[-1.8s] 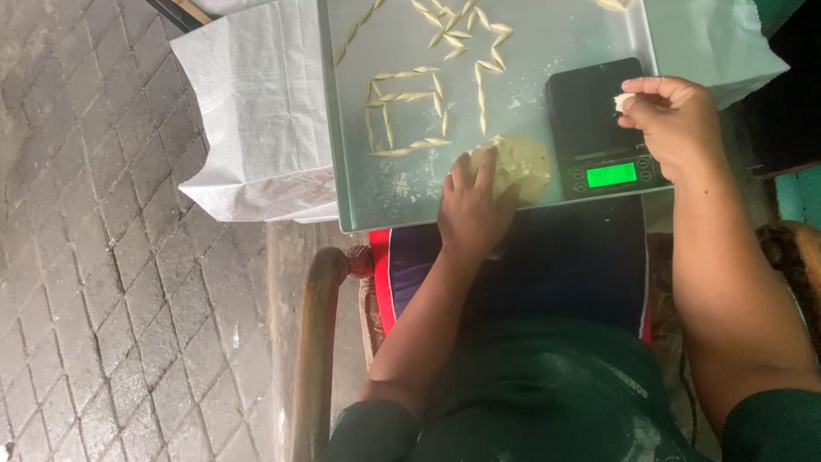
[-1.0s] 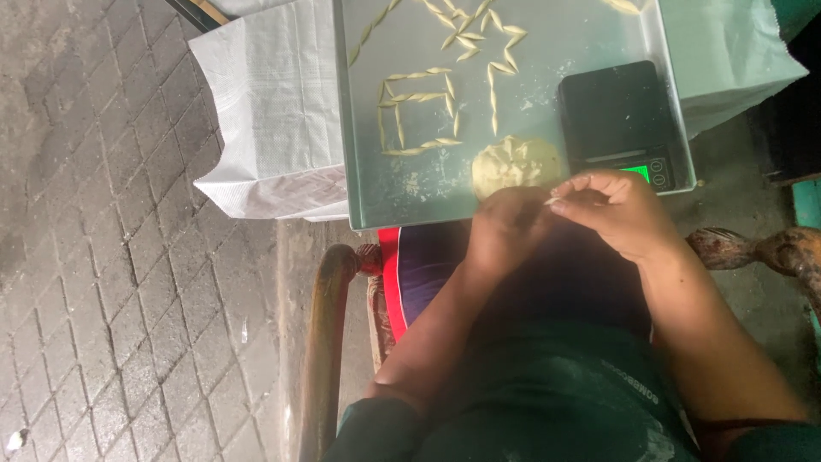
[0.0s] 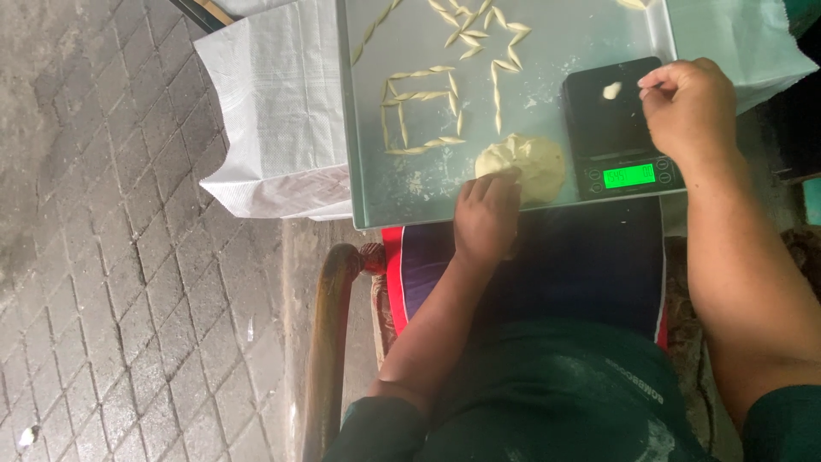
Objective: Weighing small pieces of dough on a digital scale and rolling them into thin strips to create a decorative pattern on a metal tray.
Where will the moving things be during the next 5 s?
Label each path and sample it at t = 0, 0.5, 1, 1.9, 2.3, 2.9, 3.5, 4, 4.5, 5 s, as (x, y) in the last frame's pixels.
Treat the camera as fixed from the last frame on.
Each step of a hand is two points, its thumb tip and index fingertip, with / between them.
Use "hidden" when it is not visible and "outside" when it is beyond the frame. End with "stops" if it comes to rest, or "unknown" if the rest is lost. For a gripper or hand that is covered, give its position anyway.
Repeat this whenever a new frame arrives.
small dough piece: (612, 90) (612, 90) (612, 90) (588, 101) (539, 189) (608, 118) (617, 114) stops
left hand: (508, 187)/(516, 178) (514, 190)/(515, 175) (508, 192)/(514, 183) (518, 197)/(519, 186) (532, 190)/(528, 189) (507, 183)/(509, 173) (494, 198)/(510, 175) stops
right hand: (657, 89)/(641, 89) (711, 79)/(711, 74) (647, 74)/(645, 64) (594, 107)/(595, 99) (538, 208)/(532, 192) (605, 132)/(602, 113) (633, 90)/(624, 89) (672, 81)/(671, 77) (669, 83)/(666, 80) (660, 89)/(659, 84)

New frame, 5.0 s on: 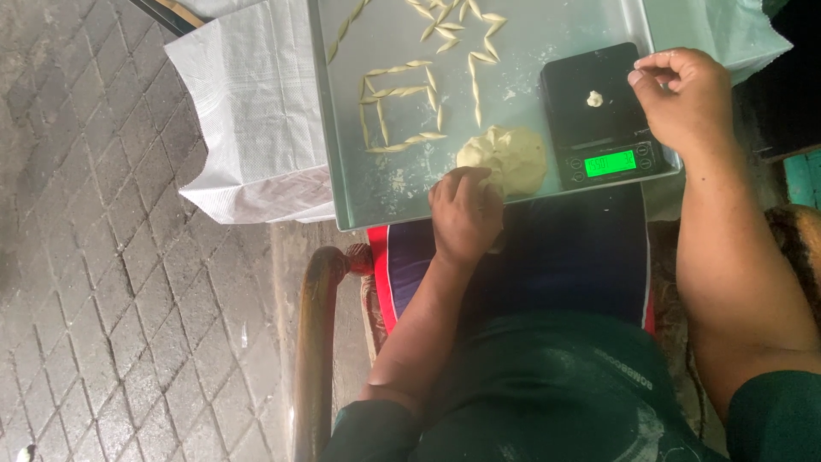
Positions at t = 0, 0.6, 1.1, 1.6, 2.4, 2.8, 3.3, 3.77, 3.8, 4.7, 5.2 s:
small dough piece: (594, 99) (594, 99) (594, 99) (594, 99) (522, 196) (529, 206) (524, 216) (527, 195) (526, 196) (516, 198) (520, 199)
left hand: (483, 190)/(485, 176) (493, 186)/(492, 174) (494, 185)/(492, 174) (486, 192)/(492, 174) (518, 194)/(513, 187) (538, 207)/(533, 202) (536, 219)/(530, 212) (498, 200)/(506, 197) (494, 200)/(505, 199) (489, 201)/(505, 198) (494, 196)/(509, 188)
right hand: (636, 74)/(635, 69) (539, 165)/(533, 151) (526, 167)/(532, 165) (625, 84)/(604, 85) (522, 211)/(524, 197) (529, 209)/(526, 201) (526, 231)/(534, 213) (556, 194)/(546, 190) (556, 195)/(544, 192) (545, 202)/(529, 191) (548, 202)/(530, 200)

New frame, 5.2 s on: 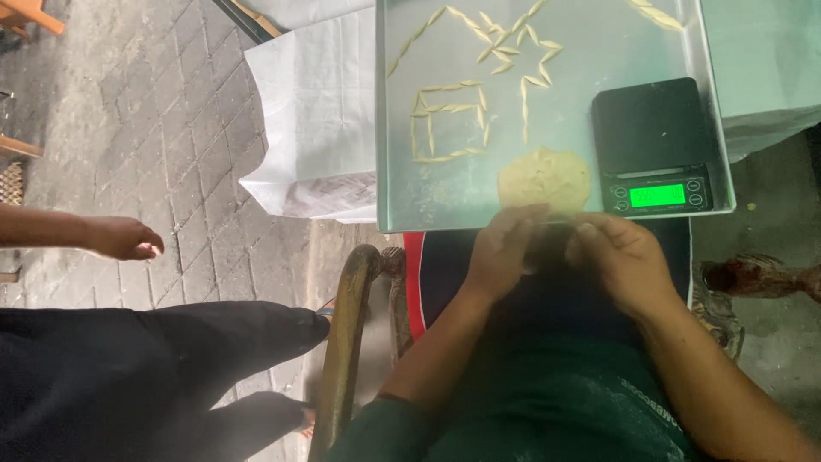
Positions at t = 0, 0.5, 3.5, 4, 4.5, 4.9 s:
small dough piece: (554, 222) (542, 228) (500, 226) (488, 226) (475, 227) (466, 228)
small dough piece: hidden hidden (474, 180) (469, 191) (467, 191) (449, 187)
left hand: (529, 217)/(545, 211) (522, 213)/(534, 210) (423, 216)/(476, 187) (448, 235)/(484, 192) (422, 211)/(467, 179) (396, 207)/(450, 184)
right hand: (582, 229)/(565, 225) (563, 235)/(553, 233) (550, 164)/(523, 129) (504, 200)/(509, 135) (486, 170)/(508, 130) (544, 153)/(496, 114)

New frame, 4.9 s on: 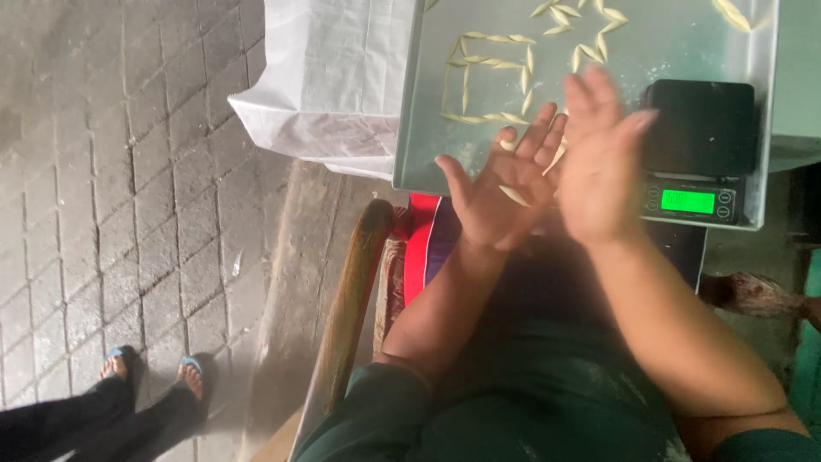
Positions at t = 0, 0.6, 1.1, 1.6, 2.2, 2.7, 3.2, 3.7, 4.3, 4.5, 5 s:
small dough piece: (514, 195) (537, 104) (554, 23) stops
small dough piece: (507, 145) (472, 132) (486, 134) (484, 132) (483, 130) (482, 132) (510, 130) (509, 136) (511, 134) (510, 134) (514, 126)
left hand: (437, 157)/(512, 141) (467, 168)/(482, 131) (488, 133)/(506, 133) (485, 132)/(502, 130) (485, 128)/(502, 128) (483, 129)/(502, 128) (507, 132)/(515, 118) (510, 134)/(519, 127) (512, 132)/(521, 124) (511, 133)/(520, 125) (514, 128)/(519, 118)
right hand: (652, 125)/(588, 68) (542, 110)/(543, 94) (561, 27)/(560, 28) outside (562, 30)/(560, 30) (573, 11)/(568, 21) (616, 9)/(611, 8) (566, 34)/(567, 33) (562, 36)/(563, 31) (563, 34)/(563, 29) outside

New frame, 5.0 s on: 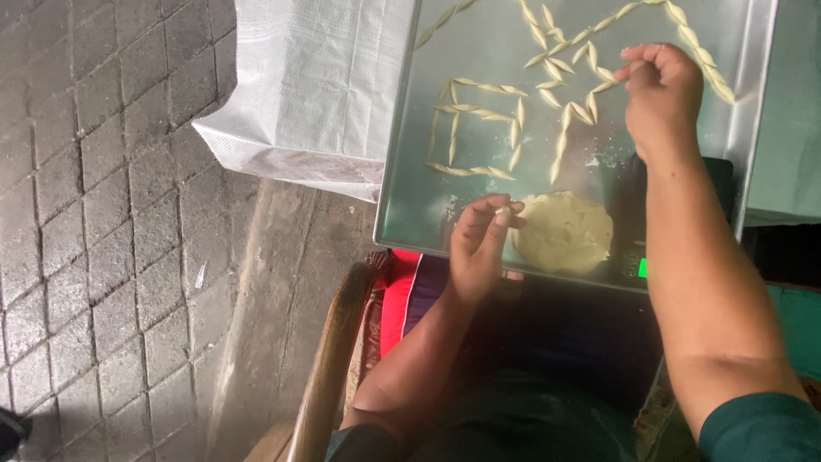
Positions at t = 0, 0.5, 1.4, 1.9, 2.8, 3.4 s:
small dough piece: (503, 212) hidden hidden (532, 323) hidden hidden
left hand: (504, 216)/(508, 203) (556, 284)/(581, 236) (511, 303)/(544, 234) (497, 319)/(546, 243) (494, 337)/(532, 237) (476, 269)/(556, 212)
right hand: (642, 71)/(619, 62) (573, 238)/(580, 156) (525, 328)/(525, 316) (541, 303)/(546, 309) (521, 270)/(574, 212) (561, 224)/(588, 171)

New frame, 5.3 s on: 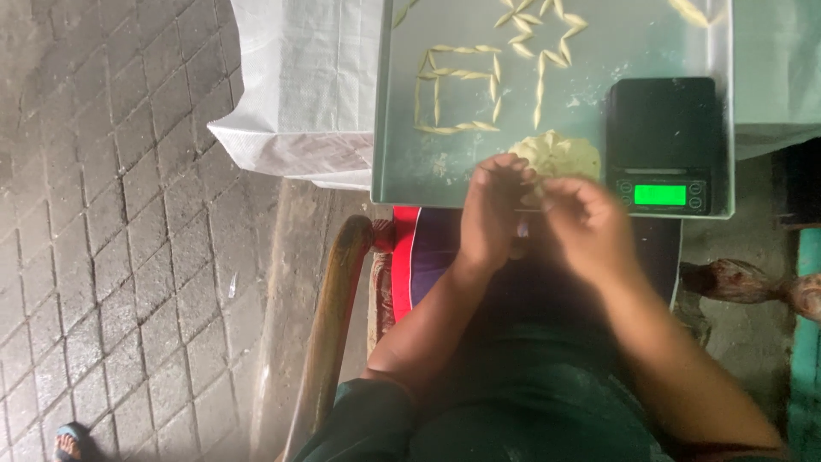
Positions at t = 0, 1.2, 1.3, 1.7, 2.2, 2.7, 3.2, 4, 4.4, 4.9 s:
small dough piece: (535, 189) (559, 102) (558, 105) (552, 111) (553, 106) stops
left hand: (534, 233)/(524, 182) (515, 178)/(521, 173) (516, 178)/(521, 173) (516, 177)/(521, 173) (517, 178)/(522, 173) (516, 177)/(522, 173) (517, 178)/(522, 173) (541, 181)/(536, 159) (568, 177)/(568, 144) (572, 180)/(568, 151)
right hand: (543, 200)/(546, 182) (577, 93)/(566, 93) (574, 101)/(564, 96) (563, 106)/(557, 106) (563, 102)/(556, 103) (562, 108)/(555, 102) (560, 108)/(555, 103) (577, 160)/(572, 124) (598, 178)/(584, 164) (594, 172)/(585, 163)

